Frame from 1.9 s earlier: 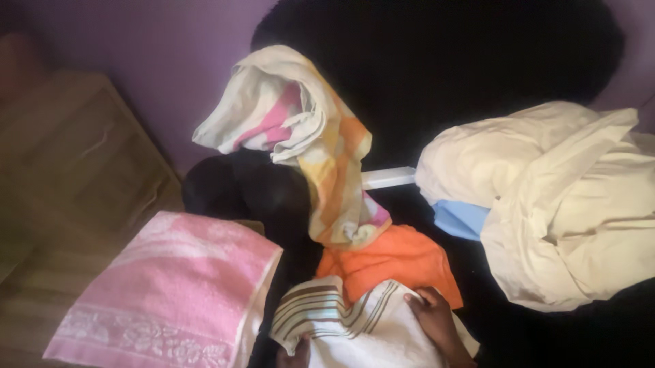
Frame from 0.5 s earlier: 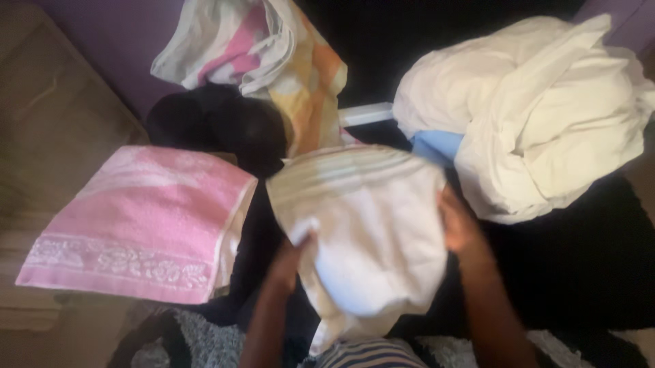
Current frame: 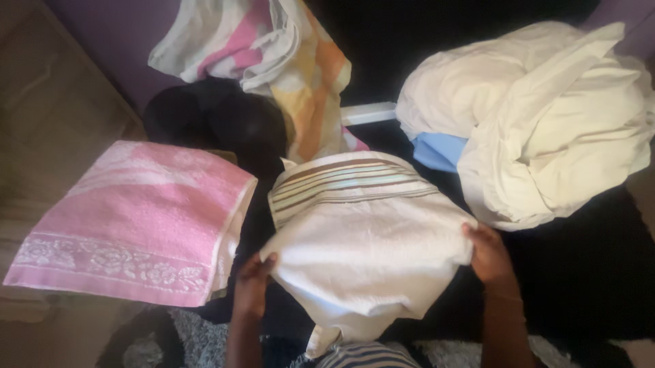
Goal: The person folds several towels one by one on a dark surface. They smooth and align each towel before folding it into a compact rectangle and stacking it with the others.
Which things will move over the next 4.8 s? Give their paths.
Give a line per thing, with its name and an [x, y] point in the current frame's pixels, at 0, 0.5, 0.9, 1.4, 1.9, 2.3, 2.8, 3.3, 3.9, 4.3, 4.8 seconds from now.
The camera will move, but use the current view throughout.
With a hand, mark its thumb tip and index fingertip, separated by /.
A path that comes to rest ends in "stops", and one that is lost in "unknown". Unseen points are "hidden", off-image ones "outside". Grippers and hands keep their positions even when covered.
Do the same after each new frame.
white towel with brown and green stripes: [364, 243] [362, 246] [370, 247] [380, 193] [387, 178] [394, 185] [402, 190] [386, 221] [388, 218] [394, 220] [380, 201]
left hand: [273, 256]/[276, 254] [286, 279]/[289, 276] [245, 224]/[251, 224] [202, 142]/[212, 148] [228, 122]/[213, 96] [235, 132]/[227, 119] [231, 130]/[230, 132] [295, 106]/[287, 102] [403, 131]/[398, 104] [400, 140]/[398, 97] [371, 135]/[384, 87]
right hand: [459, 235]/[456, 233] [461, 249]/[458, 248] [542, 200]/[539, 206] [583, 137]/[583, 138] [627, 111]/[643, 103] [593, 137]/[612, 122] [623, 154]/[634, 149] [515, 98]/[523, 95] [430, 141]/[417, 117] [426, 171]/[429, 106] [431, 158]/[463, 114]

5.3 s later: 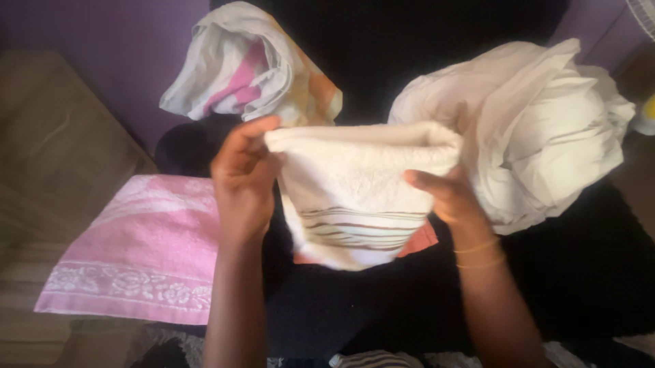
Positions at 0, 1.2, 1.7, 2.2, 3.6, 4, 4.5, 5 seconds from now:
white towel with brown and green stripes: [360, 194] [367, 278] [367, 280] [373, 282] [375, 242] [387, 318] [389, 316] [380, 312]
left hand: [282, 154]/[278, 120] [339, 348]/[355, 340] [316, 288]/[310, 289] [346, 276]/[350, 275] [332, 263]/[319, 230] [350, 355]/[347, 333] [353, 314]/[352, 305] [346, 304]/[311, 290]
right hand: [408, 180]/[404, 140] [414, 314]/[403, 304] [419, 267]/[418, 260] [405, 263]/[395, 259] [446, 223]/[440, 197] [433, 338]/[426, 314] [427, 316]/[427, 310] [410, 294]/[428, 277]

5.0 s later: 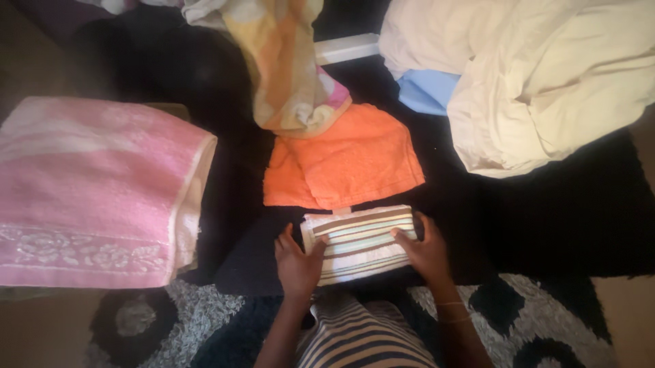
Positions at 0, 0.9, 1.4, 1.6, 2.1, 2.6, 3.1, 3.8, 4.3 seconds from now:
white towel with brown and green stripes: [360, 243] [374, 247] [343, 216] [268, 176] [70, 162] [53, 184] stops
orange towel: [345, 162] [345, 162] [345, 162] [345, 162] [345, 162] [345, 162] [345, 162] [371, 182] [401, 262]
left hand: [326, 240]/[288, 226] [302, 250]/[305, 233] [290, 228]/[295, 211] [213, 211]/[215, 185] [103, 213]/[97, 199] [148, 262]/[129, 257] [302, 210]/[292, 211] [285, 200]/[287, 207] [236, 237]/[226, 229]
right hand: [393, 229]/[414, 212] [420, 255]/[398, 236] [400, 193]/[384, 163] [404, 168]/[382, 162] [401, 190]/[385, 184] [389, 200]/[380, 198] [352, 217]/[366, 192] [494, 194]/[494, 190] [556, 204]/[546, 198]

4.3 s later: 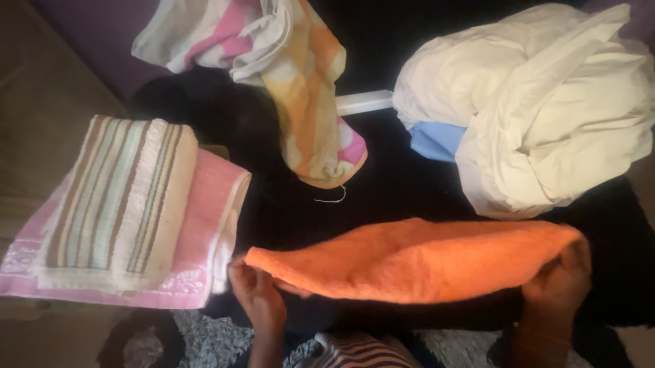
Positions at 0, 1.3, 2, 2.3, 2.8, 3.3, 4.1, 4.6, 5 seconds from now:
orange towel: [414, 262] [355, 247] [350, 251] [352, 251] [353, 255] [355, 262] [334, 271] [328, 263] [323, 255]
left hand: [262, 258]/[253, 251] [311, 292]/[295, 274] [307, 249]/[288, 230] [294, 268]/[282, 251] [274, 286]/[264, 265] [256, 301]/[252, 286] [243, 306]/[243, 296] [257, 310]/[252, 311] [257, 310]/[266, 316]
right hand: [569, 243]/[558, 237] [440, 221]/[448, 213] [424, 208]/[430, 195] [418, 201]/[426, 190] [421, 184]/[415, 189] [406, 183]/[414, 173] [406, 168]/[408, 161] [380, 178]/[395, 152] [381, 198]/[393, 171]

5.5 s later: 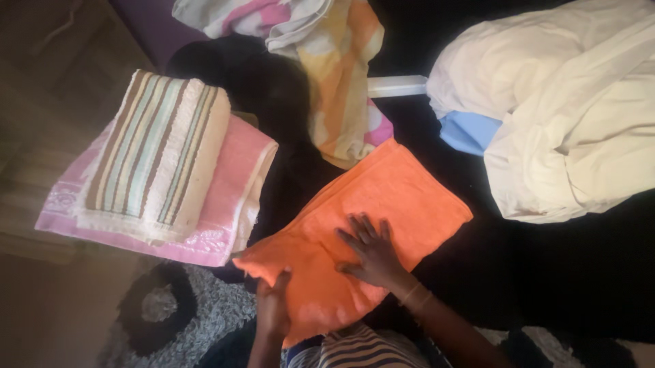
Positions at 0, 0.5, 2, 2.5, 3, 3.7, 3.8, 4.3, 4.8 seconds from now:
orange towel: [356, 237] [362, 237] [371, 237] [369, 240] [419, 252] [471, 269] [460, 271] [448, 213] [434, 215]
left hand: [286, 270]/[290, 265] [321, 281]/[306, 286] [312, 239]/[304, 238] [311, 242]/[301, 237] [311, 238]/[304, 240] [275, 176]/[272, 169] [264, 147]/[259, 160] [266, 138]/[238, 82] [309, 182]/[284, 135]
right hand: [338, 270]/[339, 230] [349, 250]/[352, 214] [367, 236]/[370, 220] [374, 224]/[378, 224] [572, 219]/[566, 217] outside outside outside [565, 232]/[598, 195]

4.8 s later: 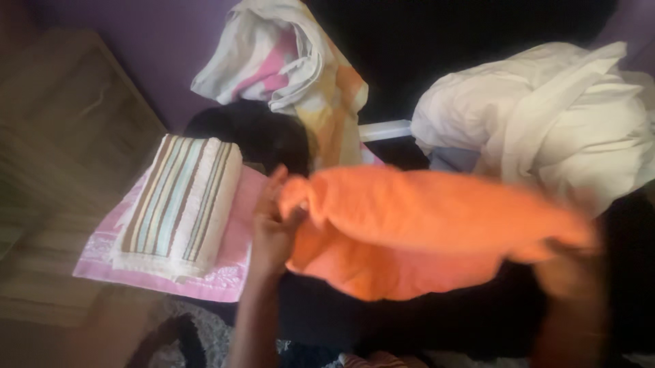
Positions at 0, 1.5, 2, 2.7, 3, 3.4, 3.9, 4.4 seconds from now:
orange towel: [420, 227] [423, 250] [410, 252] [403, 232] [398, 230] [401, 238] [380, 258] [367, 240]
left hand: [306, 206]/[282, 169] [389, 251]/[398, 238] [397, 266]/[386, 237] [318, 211]/[315, 208] [266, 196]/[271, 193] [282, 185]/[282, 185] [403, 216]/[407, 198] [326, 190]/[327, 184]
right hand: [540, 234]/[562, 198] [462, 195]/[474, 181] [431, 239]/[432, 221] [505, 207]/[492, 194] [537, 196]/[549, 203] [571, 197]/[569, 210] [417, 226]/[423, 196] [445, 252]/[445, 256]

